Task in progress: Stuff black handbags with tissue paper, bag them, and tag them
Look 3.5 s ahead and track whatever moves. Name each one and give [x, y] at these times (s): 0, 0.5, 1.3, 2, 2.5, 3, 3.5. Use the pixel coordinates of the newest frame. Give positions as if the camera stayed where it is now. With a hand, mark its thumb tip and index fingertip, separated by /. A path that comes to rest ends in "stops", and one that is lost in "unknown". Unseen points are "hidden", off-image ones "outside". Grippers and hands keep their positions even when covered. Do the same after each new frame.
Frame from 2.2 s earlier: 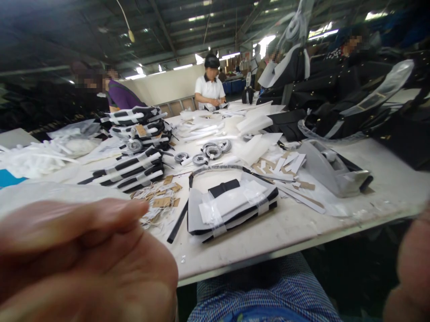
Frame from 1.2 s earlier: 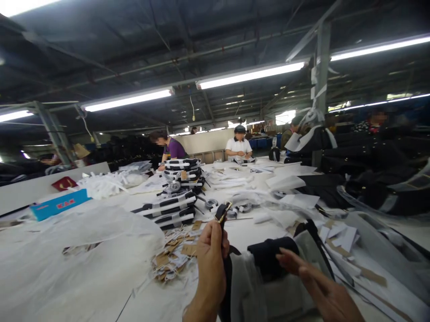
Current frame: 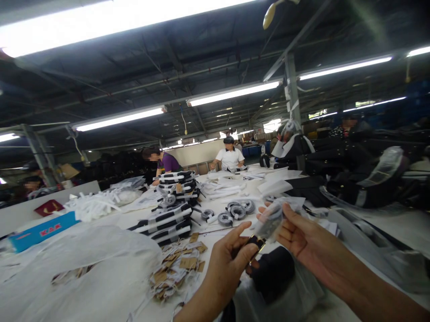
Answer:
black handbag in protective wrapping: [279, 286] [272, 289] [280, 281] [286, 284] stops
left hand: [260, 243]/[251, 224] [250, 235]/[249, 227] [270, 210]/[268, 226] [266, 202]/[272, 229] [273, 238]/[257, 209] [232, 231]/[250, 222] [234, 229]/[253, 220]
right hand: [278, 204]/[268, 207] [273, 216]/[257, 213] [239, 264]/[226, 272] [246, 262]/[232, 277] [251, 264]/[233, 276] [247, 266]/[230, 277] [249, 268]/[231, 281]

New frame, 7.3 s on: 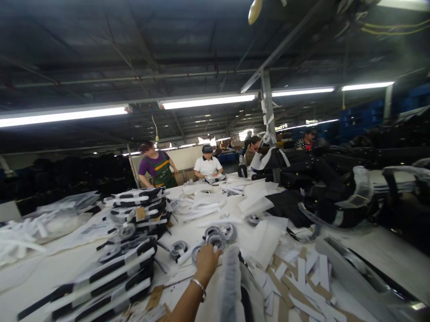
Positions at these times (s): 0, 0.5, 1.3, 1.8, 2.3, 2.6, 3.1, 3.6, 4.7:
coiled strap in plastic: [200, 254] [192, 260] hidden hidden outside outside hidden hidden hidden
white and brown paper strip: hidden hidden hidden hidden hidden hidden [275, 277] [273, 265] outside
left hand: [220, 247]/[216, 244] [203, 263]/[197, 259] [233, 299]/[226, 264] outside/[232, 289] [219, 318]/[233, 314] outside/[228, 286] [224, 298]/[219, 259] [207, 300]/[199, 268] outside/[227, 285]

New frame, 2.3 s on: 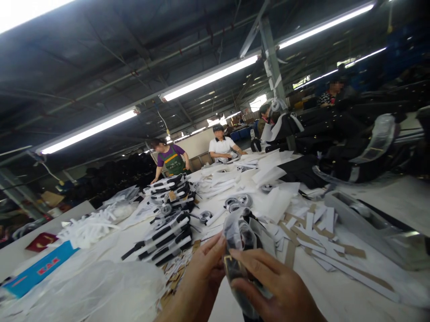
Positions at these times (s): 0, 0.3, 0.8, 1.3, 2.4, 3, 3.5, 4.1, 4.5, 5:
black handbag in protective wrapping: [252, 264] [257, 261] [242, 262] [234, 266] [237, 281] [239, 279] [242, 286] [240, 285] [245, 286] [247, 274]
white and brown paper strip: hidden hidden [285, 227] [281, 218] [245, 256] [222, 235] [238, 250] [234, 245] [230, 239] hidden
left hand: [225, 235]/[236, 236] [234, 238]/[234, 225] [228, 228]/[228, 212] [220, 230]/[216, 219] [234, 242]/[234, 225] [235, 243]/[212, 211] [233, 246]/[225, 225] [227, 245]/[224, 230] [224, 243]/[226, 226] [260, 263]/[233, 231]
right hand: [238, 278]/[231, 254] [253, 283]/[241, 261] [290, 234]/[293, 234] [284, 224]/[287, 229] [244, 243]/[238, 255] [243, 236]/[231, 241] [238, 250]/[234, 249] [235, 248]/[235, 247] [230, 247]/[232, 244] [230, 249]/[233, 245]

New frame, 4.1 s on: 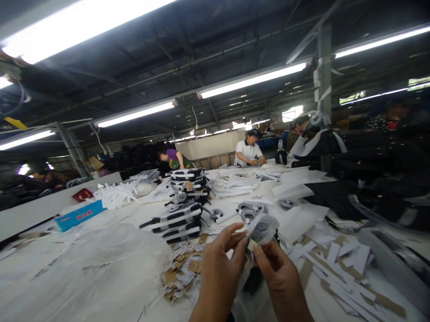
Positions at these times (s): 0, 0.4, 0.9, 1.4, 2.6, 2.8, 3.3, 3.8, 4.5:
black handbag in protective wrapping: [253, 282] [258, 284] [262, 274] [260, 277] [267, 263] [264, 263] [263, 263] [253, 277] [250, 284]
piece of clear tape: hidden hidden hidden hidden hidden hidden outside [376, 289] [258, 244]
left hand: [246, 242]/[245, 228] [244, 239]/[248, 224] [278, 268]/[256, 229] [267, 265]/[246, 227] [261, 236]/[242, 219] [257, 236]/[240, 219] [256, 236]/[240, 219] [251, 239]/[241, 222] [252, 250]/[249, 235]
right hand: [253, 248]/[250, 247] [249, 244]/[249, 243] [248, 246]/[249, 244] [257, 241]/[253, 249] outside outside outside [372, 287]/[368, 293] [259, 245]/[267, 267]

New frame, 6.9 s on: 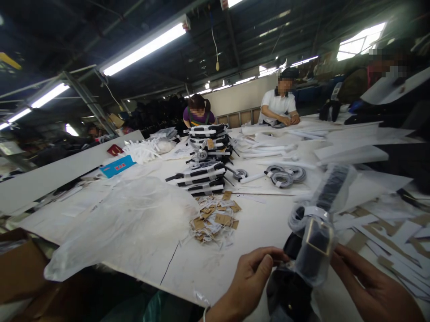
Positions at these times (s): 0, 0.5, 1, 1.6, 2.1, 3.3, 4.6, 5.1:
black handbag in protective wrapping: [302, 282] [306, 274] [311, 265] stops
coiled strap in plastic: [300, 217] [286, 232] [272, 247] hidden hidden hidden hidden hidden
hang tag with string: hidden [223, 196] [230, 179] [278, 208] [353, 221] outside [340, 285] [308, 259]
left hand: [271, 255]/[284, 256] [228, 193]/[224, 190] [229, 166]/[228, 169] [313, 165]/[294, 166] [347, 204]/[337, 208] [327, 217]/[330, 228] [259, 249]/[256, 251] [279, 250]/[280, 238]

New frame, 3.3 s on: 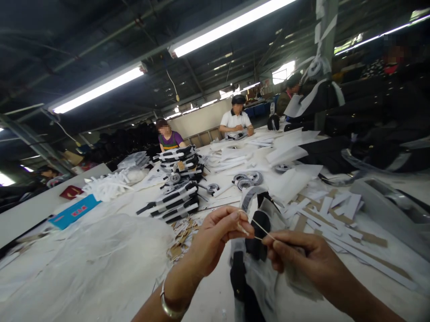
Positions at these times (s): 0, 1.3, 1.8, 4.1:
black handbag in protective wrapping: [257, 264] [257, 264] [257, 264] [246, 247]
hang tag with string: [299, 268] [272, 262] [248, 249] [218, 279]
left hand: [239, 212]/[246, 220] [214, 255]/[215, 258] [227, 249]/[232, 239] [236, 266]/[223, 253]
right hand: [273, 242]/[263, 244] [260, 265]/[249, 257] [242, 247]/[241, 251] unknown

